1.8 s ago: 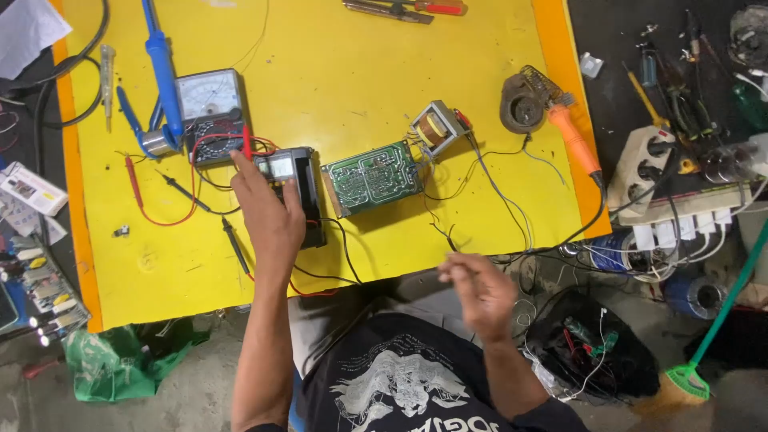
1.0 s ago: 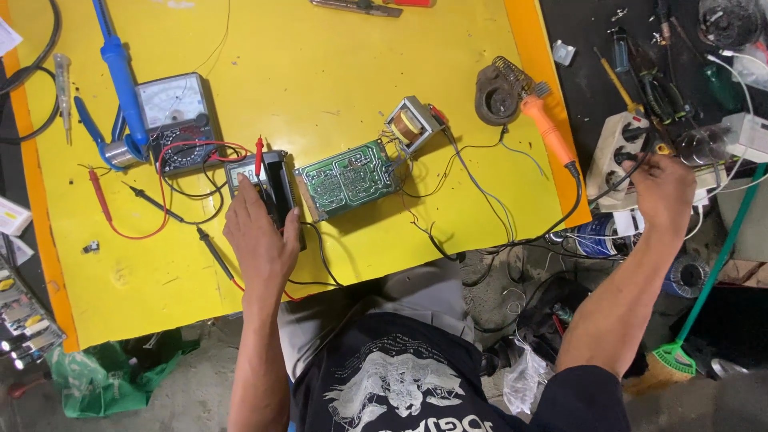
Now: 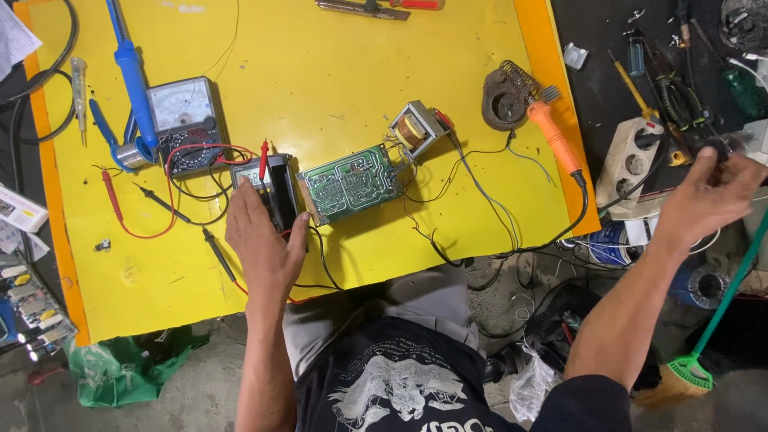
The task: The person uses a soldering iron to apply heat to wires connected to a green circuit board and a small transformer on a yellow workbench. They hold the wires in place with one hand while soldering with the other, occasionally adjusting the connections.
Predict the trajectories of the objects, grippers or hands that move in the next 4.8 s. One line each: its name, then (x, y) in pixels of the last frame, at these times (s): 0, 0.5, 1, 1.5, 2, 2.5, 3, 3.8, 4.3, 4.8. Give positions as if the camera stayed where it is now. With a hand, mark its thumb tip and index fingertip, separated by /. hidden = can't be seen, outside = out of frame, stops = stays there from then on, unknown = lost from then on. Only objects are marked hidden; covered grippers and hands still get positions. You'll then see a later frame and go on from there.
orange soldering iron: (553, 134) (553, 134) (553, 134) (553, 134) (553, 131) (560, 174) (495, 171) (484, 165) stops
black power plug with cord: (714, 154) (683, 154) (677, 142) (670, 140) stops
left hand: (304, 213)/(246, 181) (335, 213)/(307, 183) (372, 212)/(336, 150) (381, 211)/(338, 149) (405, 182)/(397, 166) (403, 166)/(397, 160) (407, 171)/(406, 170) (402, 172)/(404, 169) stops
right hand: (714, 147)/(724, 156) (685, 149)/(665, 159) (671, 153)/(660, 149) (704, 223)/(686, 222) (543, 150)/(553, 128) (566, 170)/(576, 157) (479, 156)/(479, 153) (473, 154)/(473, 152) stops

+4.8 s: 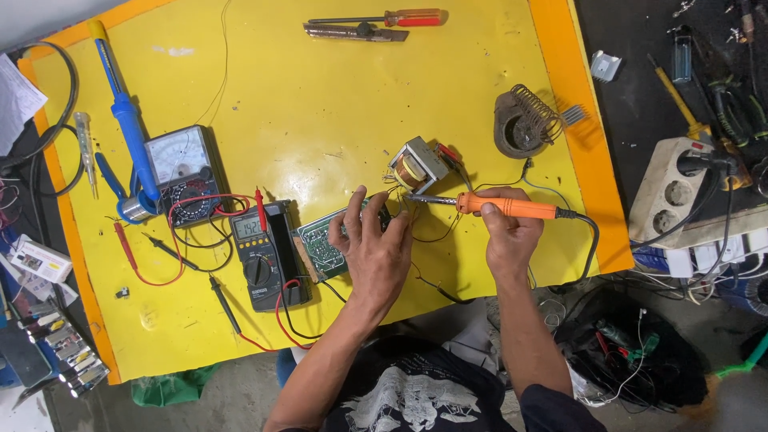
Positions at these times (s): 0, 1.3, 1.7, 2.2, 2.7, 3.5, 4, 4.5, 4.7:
orange soldering iron: (496, 206) (475, 237) (475, 236) (473, 236) (490, 231) (481, 224) stops
left hand: (406, 220)/(407, 219) (388, 203)/(389, 204) (387, 204)/(390, 206) (386, 204)/(389, 206) (403, 219)/(401, 219) (388, 220)/(392, 213) (390, 221)/(384, 207) stops
right hand: (476, 200)/(476, 193) (470, 227)/(474, 222) (469, 226)/(474, 221) (464, 227)/(470, 222) (481, 221)/(487, 217) (471, 214)/(474, 209) stops

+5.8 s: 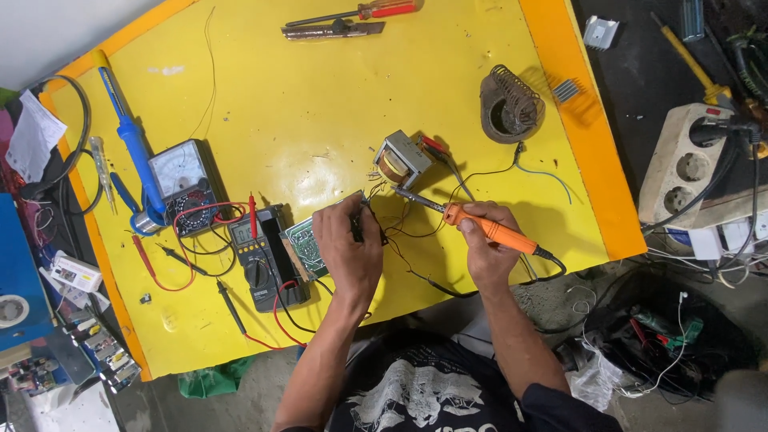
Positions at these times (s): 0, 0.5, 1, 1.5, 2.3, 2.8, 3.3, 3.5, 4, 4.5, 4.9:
orange soldering iron: (480, 224) (473, 236) (459, 246) (452, 242) (441, 247) (455, 232) (416, 176) (414, 176) (417, 180) (448, 223) (455, 233)
left hand: (361, 212)/(360, 197) (358, 208)/(349, 177) (367, 197)/(363, 167) (367, 195)/(359, 168) (365, 192)/(357, 170) (358, 192)/(354, 174) (356, 185)/(356, 174) (355, 185)/(356, 176) (358, 180)/(358, 178) (353, 171)/(355, 177) (376, 176)/(374, 178)
right hand: (466, 216)/(469, 210) (451, 227)/(458, 219) (429, 239)/(438, 227) (428, 232)/(433, 220) (415, 242)/(423, 227) (429, 229)/(437, 211) (389, 192)/(399, 159) (400, 188)/(394, 161) (405, 191)/(395, 168) (431, 228)/(432, 203) (440, 240)/(441, 215)

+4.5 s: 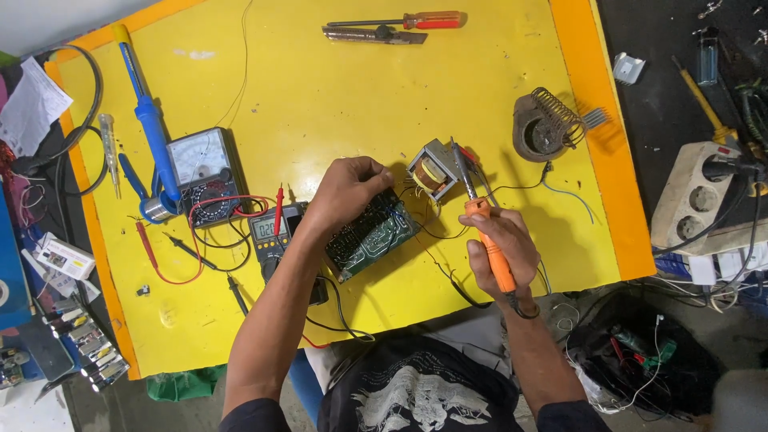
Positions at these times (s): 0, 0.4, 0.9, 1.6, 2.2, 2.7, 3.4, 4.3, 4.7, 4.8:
orange soldering iron: (487, 235) (495, 245) (491, 246) (461, 214) (456, 199) (459, 200) (488, 229) (500, 232) (490, 231) (484, 231)
left hand: (392, 177)/(390, 183) (406, 184)/(401, 185) (399, 180)/(394, 190) (399, 188)/(401, 186) (407, 194)/(405, 191) (394, 195)/(401, 194) (387, 191)/(391, 189) (404, 189)/(403, 185) (395, 185)/(399, 185) (392, 184)/(394, 187)
right hand: (469, 239)/(472, 215) (480, 251)/(483, 227) (475, 250)/(478, 228) (445, 216)/(449, 193) (436, 204)/(443, 181) (440, 205)/(445, 182) (474, 221)/(465, 217) (494, 225)/(482, 218) (483, 223)/(471, 217) (475, 223)/(467, 218)

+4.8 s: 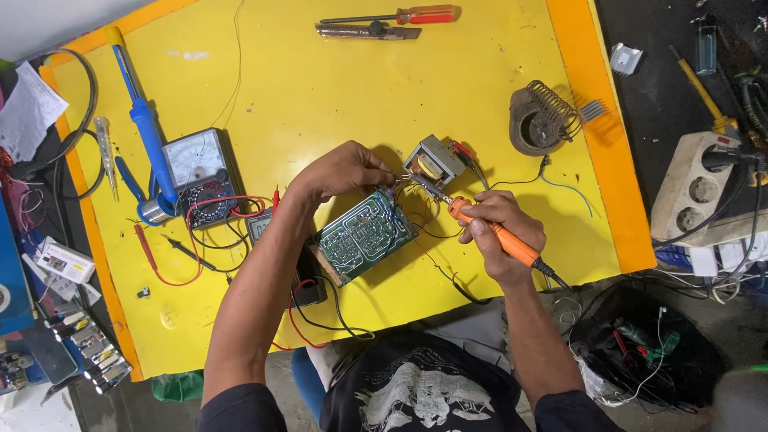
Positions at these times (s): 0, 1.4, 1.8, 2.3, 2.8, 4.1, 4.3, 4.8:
orange soldering iron: (485, 226) (465, 242) (463, 242) (459, 243) (460, 242) (513, 258) (521, 263) (519, 253)
left hand: (391, 180)/(394, 183) (397, 182)/(400, 178) (394, 182)/(399, 178) (395, 181)/(398, 178) (393, 180)/(395, 178) (231, 185)/(230, 172) (180, 223)/(174, 212) (226, 274)/(227, 269)
right hand: (476, 218)/(467, 213) (453, 234)/(444, 225) (451, 233)/(442, 223) (448, 236)/(439, 224) (449, 237)/(441, 226) (505, 256)/(496, 243) (514, 259)/(504, 248) (514, 255)/(516, 234)

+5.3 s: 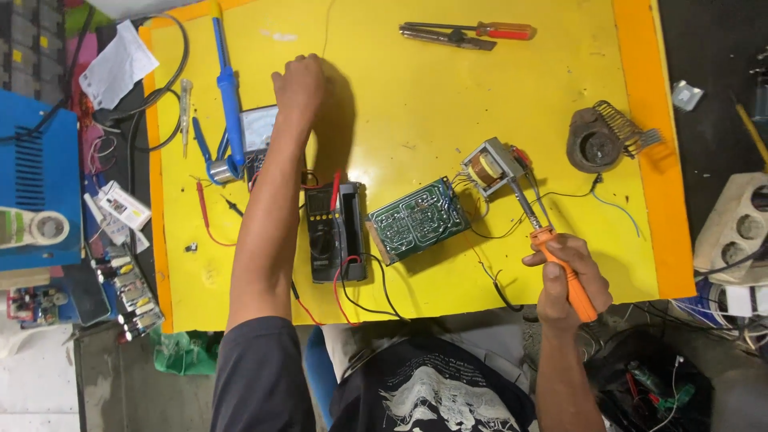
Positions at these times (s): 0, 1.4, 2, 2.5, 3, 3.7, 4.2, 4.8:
orange soldering iron: (559, 264) (508, 178) (540, 234) (537, 236) (539, 237) (531, 237) (519, 236) (516, 235)
thin solder wire: (324, 48) (456, 178) (439, 173) (454, 172) (453, 173) stops
left hand: (307, 77)/(314, 72) (448, 180)/(453, 175) (428, 167)/(429, 170) (447, 171)/(449, 172) (443, 168)/(440, 168) stops
right hand: (551, 266)/(550, 246) (482, 173)/(490, 160) (523, 228)/(525, 217) (520, 230)/(521, 220) (522, 230)/(522, 222) (514, 231)/(516, 222) (503, 229)/(501, 217) (499, 228)/(497, 216)

